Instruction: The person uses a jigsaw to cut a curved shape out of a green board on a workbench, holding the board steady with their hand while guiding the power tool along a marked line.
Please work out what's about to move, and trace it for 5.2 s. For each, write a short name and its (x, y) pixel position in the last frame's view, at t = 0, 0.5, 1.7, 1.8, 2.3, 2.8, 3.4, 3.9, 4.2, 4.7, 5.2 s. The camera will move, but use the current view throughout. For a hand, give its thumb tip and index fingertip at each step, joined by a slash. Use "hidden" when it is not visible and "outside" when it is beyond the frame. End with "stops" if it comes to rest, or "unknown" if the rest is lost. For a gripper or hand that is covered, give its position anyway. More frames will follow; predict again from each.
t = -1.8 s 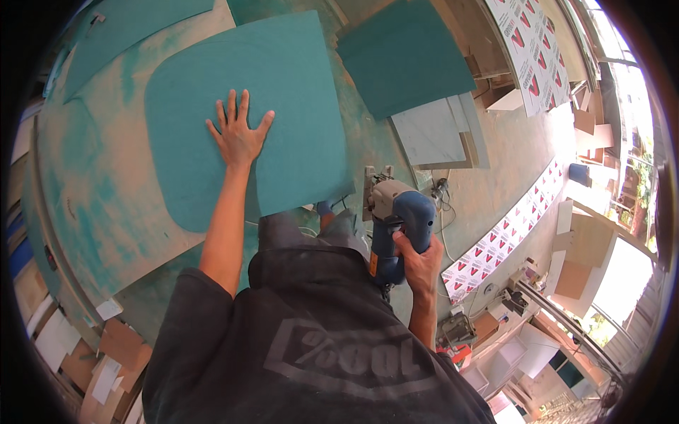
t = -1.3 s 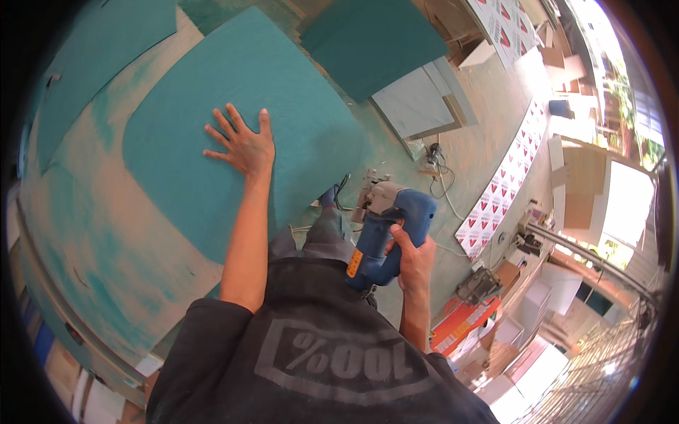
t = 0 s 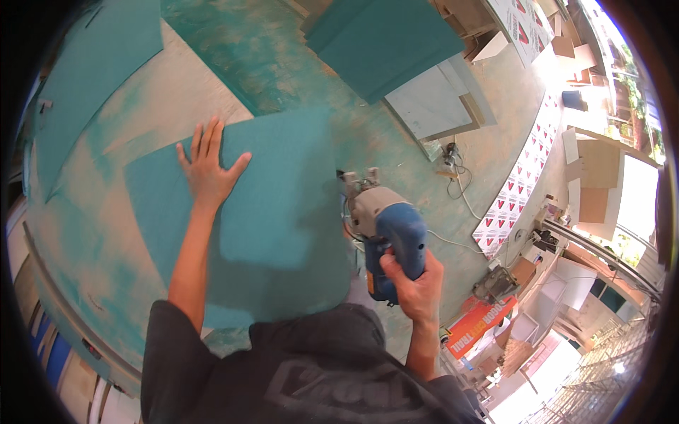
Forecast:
green board with rounded corners: (246, 217) (239, 210) (231, 200) (229, 201) (228, 204) stops
blue and grey jigsaw: (386, 233) (351, 212) (364, 215) (364, 215) (361, 209) (363, 208) (364, 204) (368, 201) (367, 198) (370, 196) (370, 192)
left hand: (248, 156)/(221, 124) (245, 174)/(216, 143) (315, 176)/(286, 130) (314, 176)/(284, 129) (315, 176)/(285, 129) (316, 176)/(286, 131) (316, 174)/(287, 129) (317, 173)/(287, 129) stops
right hand: (385, 257)/(395, 252) (347, 240)/(356, 233) (360, 242)/(373, 229) (363, 242)/(375, 229) (360, 240)/(373, 223) (361, 234)/(376, 220) (365, 230)/(376, 215) (370, 228)/(379, 213) (369, 226)/(379, 208) (371, 225)/(382, 207) (373, 220)/(381, 204)

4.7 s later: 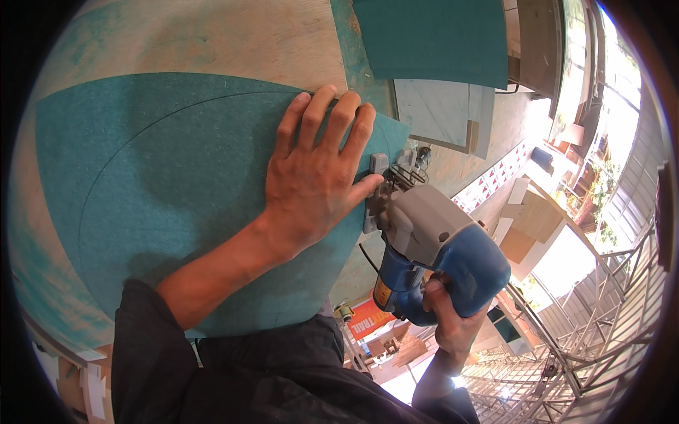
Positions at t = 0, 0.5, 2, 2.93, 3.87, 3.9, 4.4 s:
green board with rounded corners: (212, 191) (211, 191) (198, 196) (200, 207) (192, 199) stops
blue and grey jigsaw: (432, 249) (435, 246) (440, 241) (450, 229) (452, 217) (452, 217) (456, 214)
left hand: (369, 179)/(372, 111) (369, 177)/(371, 112) (366, 174)/(365, 117) (338, 106)/(288, 61) (319, 105)/(282, 74) (318, 105)/(283, 75) (323, 103)/(289, 75)
right hand: (428, 288)/(441, 267) (432, 283)/(443, 266) (438, 280)/(448, 262) (449, 266)/(455, 256) (459, 262)/(466, 238) stops

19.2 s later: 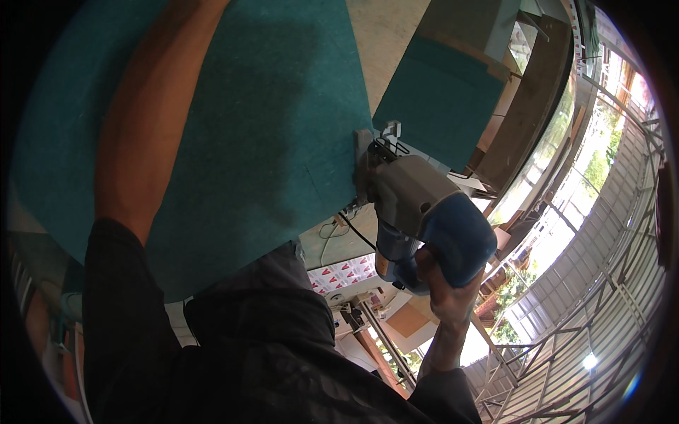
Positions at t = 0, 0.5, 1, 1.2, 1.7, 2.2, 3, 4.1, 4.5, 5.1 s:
green board with rounded corners: hidden hidden (192, 112) (186, 109) (195, 97) (243, 63) (256, 78) (245, 84) (246, 83) (232, 99)
blue and grey jigsaw: (422, 216) (421, 220) (418, 225) (403, 245) (371, 293) (357, 294) (340, 284) (350, 279) stops
right hand: (423, 257)/(426, 244) (422, 258)/(424, 241) (417, 256)/(420, 248) (405, 270)/(405, 271) (363, 313)/(366, 313) (343, 321)/(348, 311) (332, 303)/(331, 301) (342, 300)/(340, 309) stops

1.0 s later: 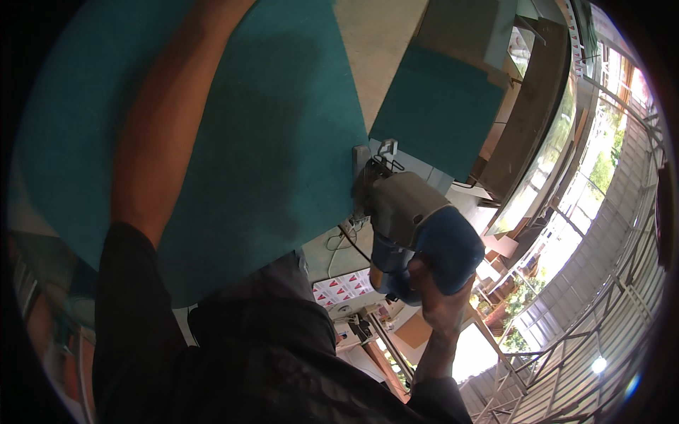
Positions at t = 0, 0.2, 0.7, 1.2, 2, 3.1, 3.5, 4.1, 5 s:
green board with rounded corners: (199, 129) (195, 126) (202, 116) (246, 83) (259, 97) (249, 103) (250, 102) (237, 117) (238, 116)
blue and grey jigsaw: (415, 231) (402, 251) (374, 299) (360, 301) (343, 291) (353, 286) (354, 285) (355, 284) (360, 282)
right hand: (414, 261)/(418, 254) (404, 276)/(405, 276) (366, 319)/(369, 319) (347, 327)/(352, 317) (335, 309)/(335, 307) (345, 306)/(343, 314) (346, 306)/(346, 313) (349, 309)/(348, 316) (353, 302)/(351, 314)

